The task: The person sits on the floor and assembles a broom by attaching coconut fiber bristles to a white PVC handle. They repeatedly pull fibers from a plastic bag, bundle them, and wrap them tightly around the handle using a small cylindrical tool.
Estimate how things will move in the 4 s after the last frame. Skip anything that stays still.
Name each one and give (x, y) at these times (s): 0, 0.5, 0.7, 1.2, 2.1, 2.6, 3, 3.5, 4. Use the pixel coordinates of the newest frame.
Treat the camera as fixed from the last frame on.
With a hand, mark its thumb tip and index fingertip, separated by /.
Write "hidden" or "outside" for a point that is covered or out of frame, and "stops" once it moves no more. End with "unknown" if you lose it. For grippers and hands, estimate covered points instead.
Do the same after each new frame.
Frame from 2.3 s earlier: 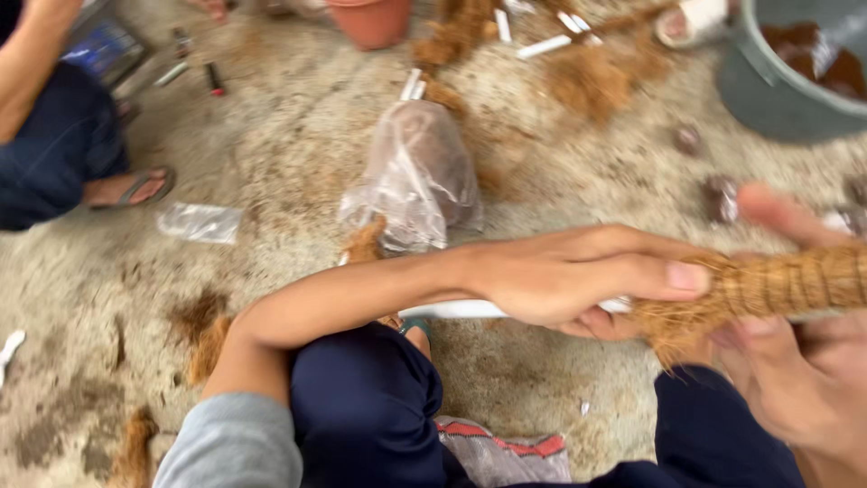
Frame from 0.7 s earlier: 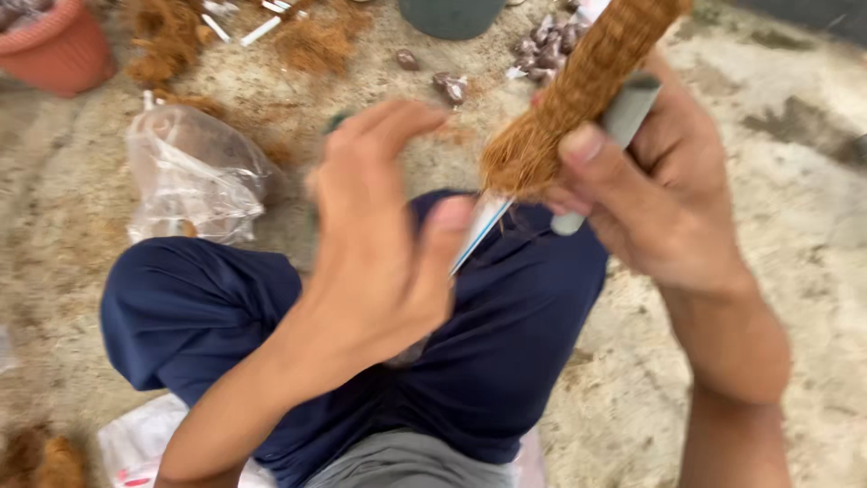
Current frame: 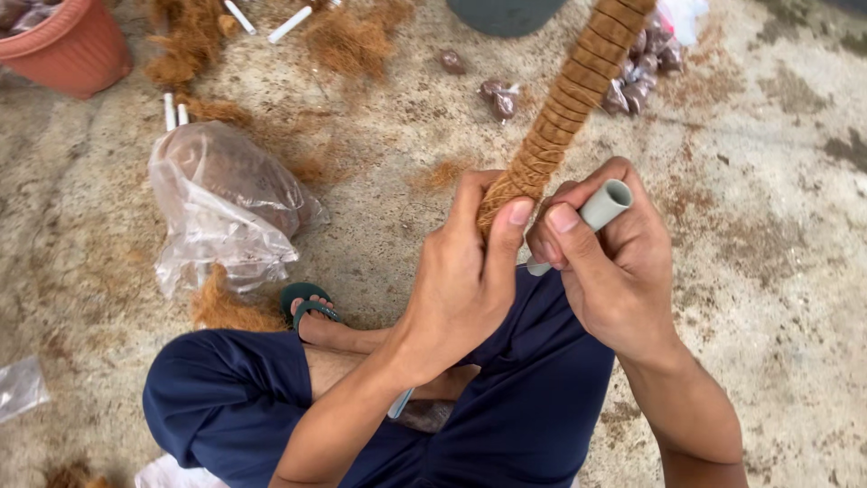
white PVC pole wrapped in coconut fiber: (531, 165) (510, 174) (545, 149) (597, 115) (376, 255) (394, 281) (409, 228) (407, 308) (419, 253)
short gray PVC tube: (593, 217) (538, 208) (568, 181) (627, 158) (452, 264) (441, 288) (479, 263) (439, 323) (445, 276)
left hand: (518, 209)/(511, 188) (460, 192)/(509, 210) (501, 184)/(510, 167) (578, 164)/(556, 121) (392, 309)/(372, 285) (391, 353)/(393, 329) (405, 297)/(389, 274) (380, 353)/(404, 331) (418, 305)/(404, 285)
right hand: (562, 213)/(571, 219) (508, 215)/(497, 171) (543, 181)/(534, 160) (596, 153)/(604, 145) (425, 314)/(463, 294) (410, 317)/(373, 279) (439, 274)/(450, 273) (415, 350)/(384, 305) (420, 288)/(407, 265)

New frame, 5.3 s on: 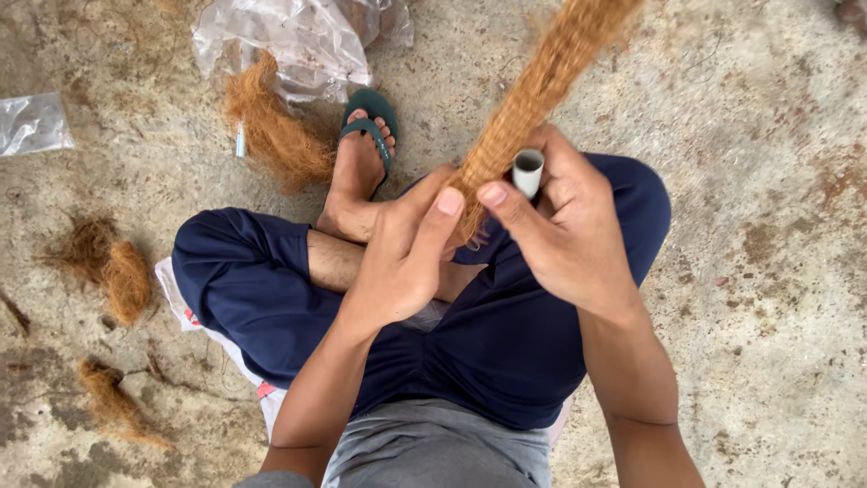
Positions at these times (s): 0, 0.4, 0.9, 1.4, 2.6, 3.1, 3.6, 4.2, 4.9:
white PVC pole wrapped in coconut fiber: (497, 142) (465, 154) (473, 177) (467, 165) (393, 163) (445, 264) (419, 251) (420, 249) (371, 186)
short gray PVC tube: (527, 174) (520, 192) (516, 190) (533, 190) (535, 212) hidden hidden hidden (500, 242)
left hand: (453, 187)/(472, 203) (436, 182)/(471, 210) (438, 183)/(462, 246) (422, 178)/(465, 196) (387, 207)/(410, 192) (428, 300)/(456, 286) (403, 300)/(430, 282) (398, 295)/(426, 278) (359, 240)/(380, 244)
right hand: (486, 188)/(486, 159) (488, 191)/(505, 187) (477, 206)/(461, 171) (493, 188)/(519, 190) (498, 221)/(531, 231) (598, 195)/(607, 198) unknown

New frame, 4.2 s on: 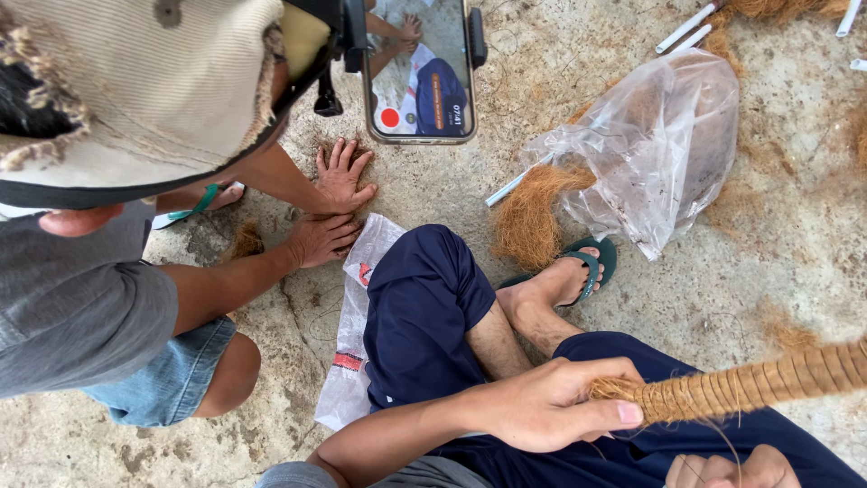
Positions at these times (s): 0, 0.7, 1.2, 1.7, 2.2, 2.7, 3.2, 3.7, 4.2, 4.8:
white PVC pole wrapped in coconut fiber: (677, 399) (670, 324) (664, 347) (658, 487) (620, 456) (674, 405) (727, 459) (722, 432) (748, 460) (708, 426)
short gray PVC tube: hidden (750, 458) (733, 450) (684, 411) (637, 402) (689, 462) outside (719, 474) outside outside
left hand: (637, 410)/(640, 412) (629, 345)/(629, 358) (624, 353)/(625, 388) (613, 446)/(617, 454) (602, 464)/(588, 422) (622, 411)/(635, 385) (674, 459)/(700, 431) (682, 434)/(672, 449) (699, 432)/(692, 429) (671, 404)/(653, 452)
right hand: (731, 476)/(738, 482) (680, 420)/(711, 469) (687, 405)/(719, 460) (632, 419)/(675, 439) (617, 415)/(665, 441) (657, 442)/(674, 457) (690, 481)/outside (693, 450)/(686, 442) (696, 464)/(714, 436) (703, 472)/(715, 481)

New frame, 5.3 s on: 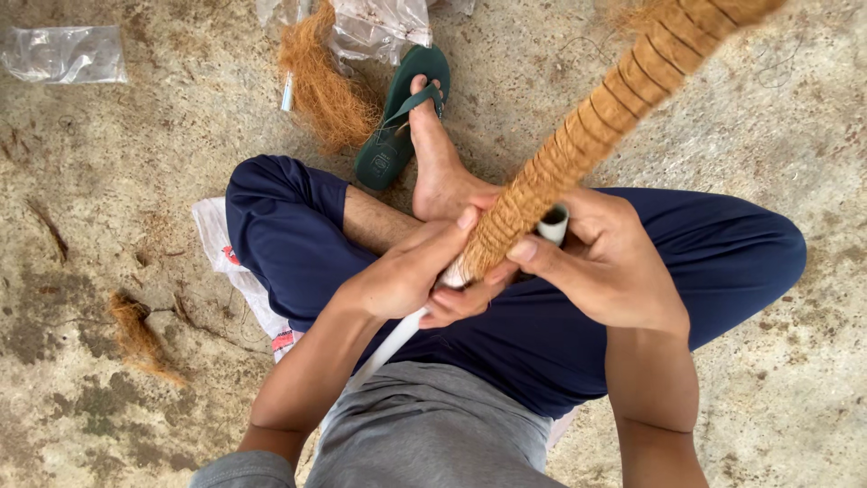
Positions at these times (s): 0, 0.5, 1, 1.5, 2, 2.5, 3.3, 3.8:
white PVC pole wrapped in coconut fiber: (515, 214) (503, 168) (477, 148) (480, 145) (474, 158) (466, 178) (472, 167) (467, 180)
short gray PVC tube: (550, 228) (557, 206) (525, 172) (511, 170) (518, 195) (503, 198) (509, 209) (500, 201)
left hand: (469, 199)/(500, 274) (485, 210)/(494, 198) (443, 178)/(468, 219) (457, 174)/(474, 163) (449, 172)/(473, 200) (426, 185)/(459, 234) (452, 192)/(472, 194) (436, 186)/(478, 189)
right hand: (509, 239)/(496, 198) (518, 205)/(530, 199) (497, 174)/(505, 170) (481, 174)/(486, 177) (489, 185)/(508, 188) (477, 204)/(466, 171) (483, 207)/(501, 194) (475, 202)/(473, 176)

